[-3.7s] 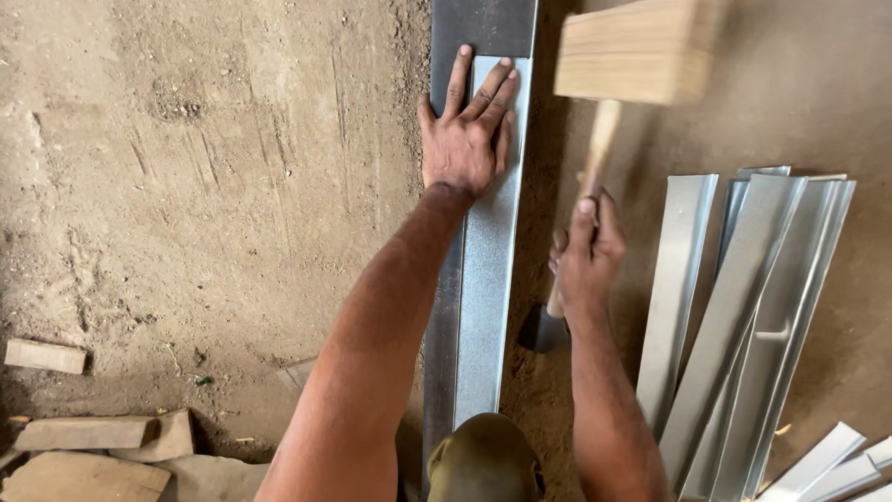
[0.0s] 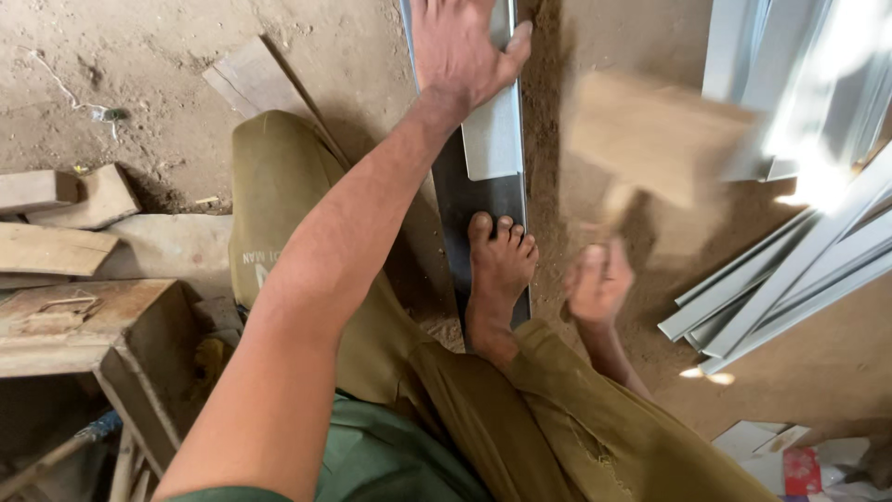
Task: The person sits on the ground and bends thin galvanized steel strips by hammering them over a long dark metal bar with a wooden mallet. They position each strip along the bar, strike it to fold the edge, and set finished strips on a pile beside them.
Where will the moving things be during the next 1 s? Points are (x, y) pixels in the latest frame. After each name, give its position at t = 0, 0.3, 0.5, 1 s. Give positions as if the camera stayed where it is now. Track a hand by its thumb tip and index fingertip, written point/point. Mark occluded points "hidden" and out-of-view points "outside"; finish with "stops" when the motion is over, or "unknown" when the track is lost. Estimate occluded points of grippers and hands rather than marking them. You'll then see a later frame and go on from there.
wooden mallet: (644, 156) (596, 168) (611, 184) (605, 193)
galvanized steel strip: hidden (495, 116) (483, 25) outside
right hand: (595, 243)/(585, 226) (571, 256)/(565, 249) (592, 256)/(596, 245) (503, 39)/(506, 36)

